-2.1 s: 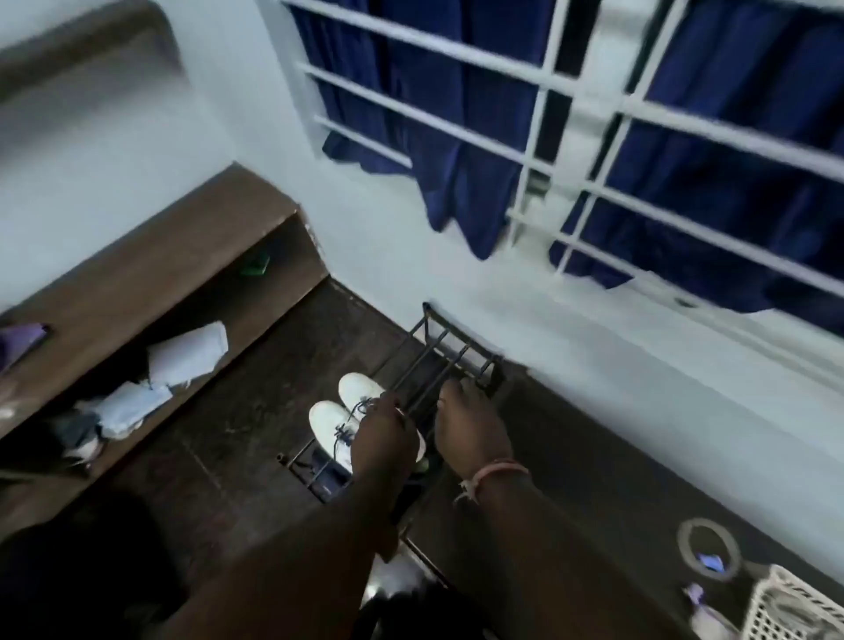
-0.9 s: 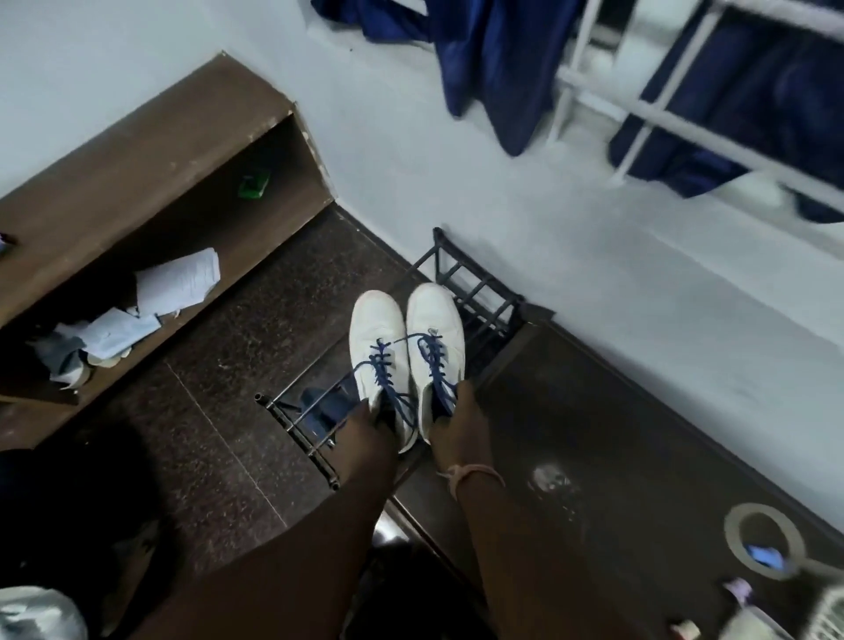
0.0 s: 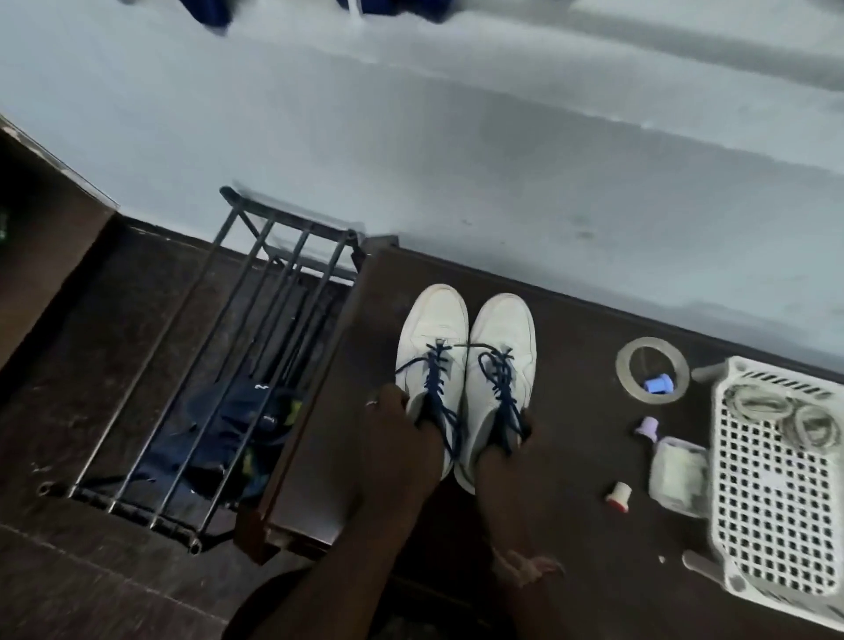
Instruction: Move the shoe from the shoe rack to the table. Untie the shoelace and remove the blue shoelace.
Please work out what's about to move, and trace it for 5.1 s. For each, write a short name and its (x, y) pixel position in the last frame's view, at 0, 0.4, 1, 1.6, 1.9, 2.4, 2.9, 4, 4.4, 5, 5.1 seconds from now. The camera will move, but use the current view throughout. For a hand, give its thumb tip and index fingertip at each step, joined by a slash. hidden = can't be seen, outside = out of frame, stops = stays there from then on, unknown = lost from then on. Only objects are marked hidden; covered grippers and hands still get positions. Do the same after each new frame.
white sneaker: (430, 369) (432, 387) (428, 468) (416, 438) (407, 454) stops
white sneaker: (496, 383) (494, 414) (495, 549) (520, 623) (521, 631) (514, 607) (506, 611) (504, 633) outside (513, 619) (513, 612)
blue shoelace: (498, 377) (497, 404) (510, 528) (530, 598) (531, 594) outside (524, 591) (524, 604) (505, 566) (516, 571) (517, 563)
left hand: (422, 406)/(408, 410) (414, 412)/(411, 412) (448, 486)/(425, 422) (407, 486)/(393, 452) (525, 540)/(509, 524) (508, 549)/(500, 517) (517, 545)/(516, 490) (519, 537)/(530, 528) (483, 463)/(484, 458) (530, 546)/(501, 475) (519, 537)/(498, 472)
right hand: (498, 429)/(513, 416) (494, 453)/(500, 430) (516, 532)/(534, 511) (518, 585)/(537, 556) (514, 557)/(523, 550) (577, 551)/(570, 568) (551, 543)/(539, 551) (538, 541)/(531, 531) (531, 537)/(559, 565) (518, 537)/(538, 528) (519, 532)/(535, 526)

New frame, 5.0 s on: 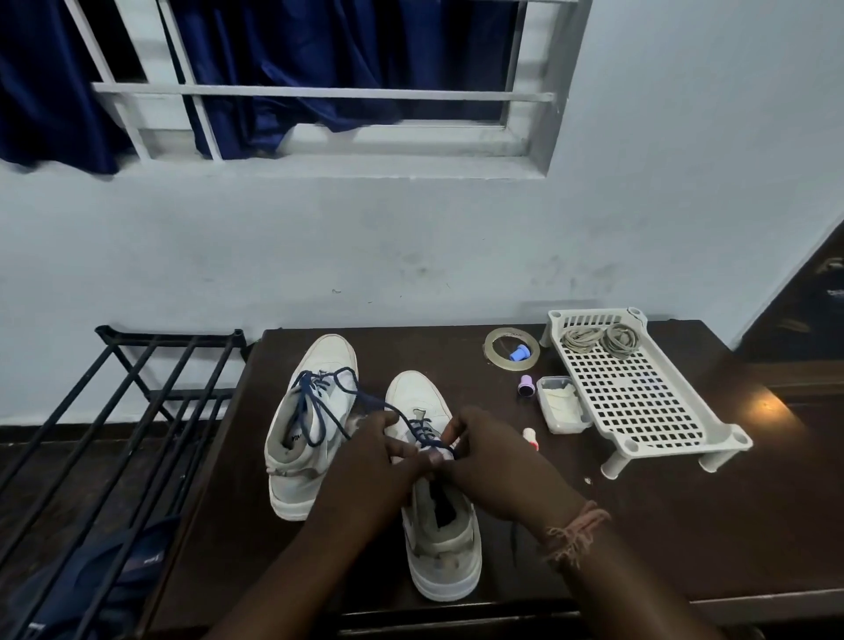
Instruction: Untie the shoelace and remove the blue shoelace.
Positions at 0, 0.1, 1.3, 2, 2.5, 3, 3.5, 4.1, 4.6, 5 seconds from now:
white sneaker: (435, 486) (436, 487) (431, 481) (428, 473) (432, 464) (436, 474) stops
blue shoelace: (419, 433) (420, 433) (424, 425) (416, 424) (424, 428) (425, 429) (417, 420) (419, 422) (434, 423) (416, 429)
left hand: (444, 455)/(403, 416) (435, 458)/(401, 416) (411, 422)/(409, 431) (376, 377)/(349, 347) (397, 462)/(411, 443) (398, 422)/(405, 434) (377, 398)/(391, 399) (382, 382)/(401, 383) (437, 455)/(434, 453) (329, 358)/(341, 363)
right hand: (434, 458)/(447, 442) (435, 459)/(446, 445) (443, 440)/(441, 438) (434, 437)/(446, 427) (459, 451)/(466, 438) (448, 447)/(459, 429) (443, 444)/(459, 430) (443, 443)/(457, 432) (443, 443)/(454, 433) (440, 438)/(452, 438)

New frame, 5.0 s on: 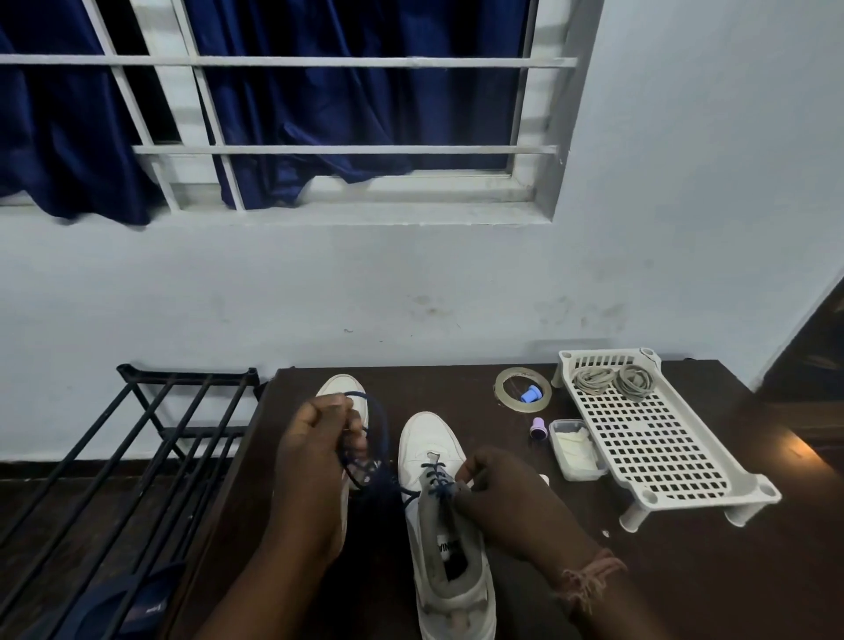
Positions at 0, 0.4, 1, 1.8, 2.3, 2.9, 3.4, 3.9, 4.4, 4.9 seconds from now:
left hand: (339, 404)/(351, 409) (435, 486)/(418, 484) (403, 502)/(414, 502) (412, 493)/(417, 495) (411, 490)/(418, 491) (411, 493)/(415, 497) (446, 492)/(439, 491) (440, 493)/(449, 483) (445, 477)/(444, 467) (382, 421)/(385, 416)
right hand: (449, 486)/(462, 486) (457, 493)/(441, 489) (437, 488)/(438, 495) (475, 448)/(472, 432) (499, 421)/(499, 437) (478, 431)/(479, 447) (460, 489)/(464, 489) (457, 489)/(469, 494) stops

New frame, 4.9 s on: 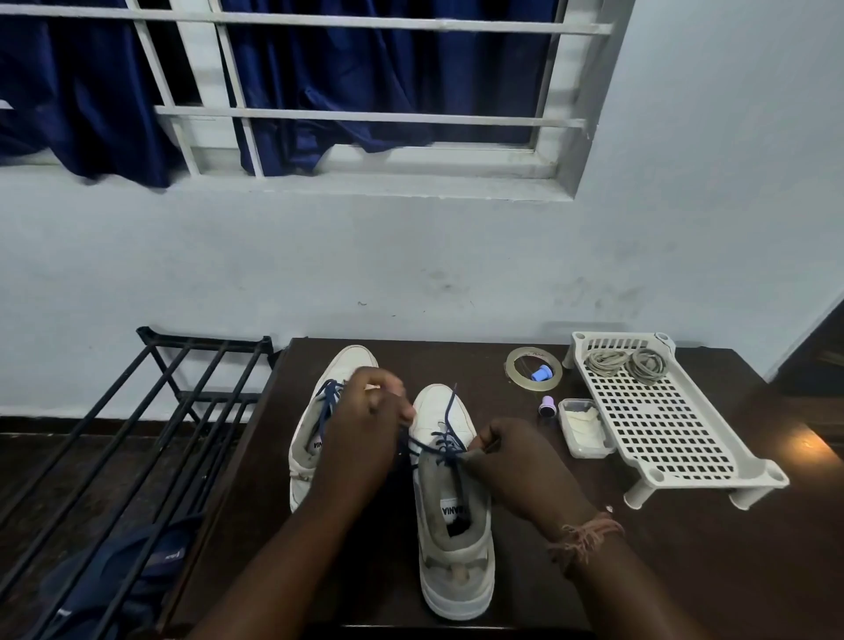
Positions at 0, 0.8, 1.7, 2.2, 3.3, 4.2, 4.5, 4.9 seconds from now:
left hand: (398, 387)/(401, 382) (390, 382)/(395, 383) (440, 450)/(420, 461) (432, 453)/(424, 473) (427, 445)/(426, 463) (454, 455)/(442, 446) (423, 472)/(439, 446) (454, 467)/(446, 459)
right hand: (464, 454)/(477, 460) (466, 454)/(474, 459) (450, 448)/(451, 453) (442, 458)/(448, 452) (471, 390)/(495, 410) (459, 459)/(463, 443) (466, 457)/(473, 464) (461, 452)/(464, 443)

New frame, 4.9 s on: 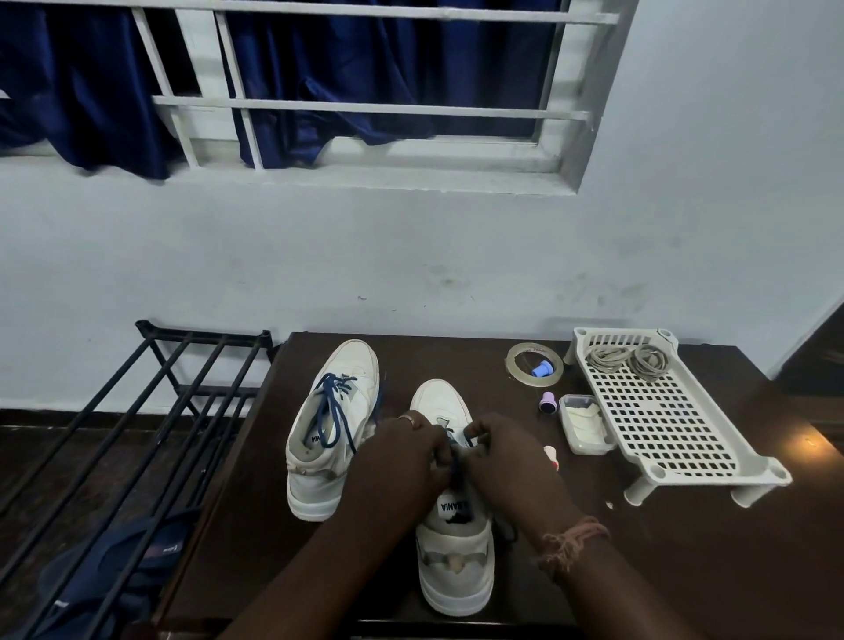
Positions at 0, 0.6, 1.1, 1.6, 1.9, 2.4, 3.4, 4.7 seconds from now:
blue shoelace: (451, 441) (452, 439) (449, 439) (446, 441) (434, 435) (446, 440) stops
left hand: (452, 462)/(445, 454) (436, 454)/(436, 458) (447, 448)/(462, 406) (427, 438)/(427, 441) (399, 386)/(402, 389) (427, 419)/(434, 435) (404, 460)/(416, 467) (424, 449)/(431, 455)
right hand: (460, 447)/(463, 438) (462, 445)/(463, 446) (464, 443)/(462, 443) (463, 445)/(461, 449) (468, 445)/(467, 451) (464, 443)/(462, 450) (468, 446)/(447, 442) (465, 417)/(477, 439)

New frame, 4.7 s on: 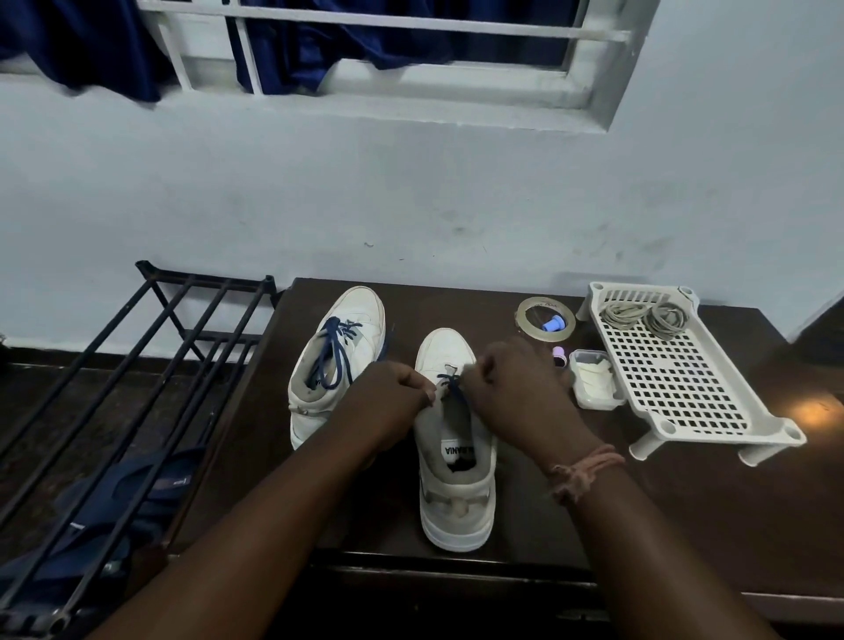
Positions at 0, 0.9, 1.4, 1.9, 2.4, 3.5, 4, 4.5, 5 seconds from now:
blue shoelace: (451, 383) (452, 381) (477, 380) (456, 383) (463, 386) (466, 384) (448, 374) (459, 394) (463, 385)
left hand: (429, 395)/(437, 401) (428, 392)/(434, 401) (426, 391)/(435, 398) (452, 393)/(438, 372) (436, 400)/(461, 388) (440, 378)/(445, 380) (417, 340)/(423, 339) (451, 403)/(441, 396) (446, 369)/(452, 373)
right hand: (474, 364)/(485, 388) (446, 355)/(460, 357) (515, 310)/(505, 343) (462, 396)/(471, 374) (480, 400)/(480, 402) (469, 398)/(494, 372) (471, 385)/(483, 399) (471, 393)/(473, 414) (479, 389)/(484, 400)

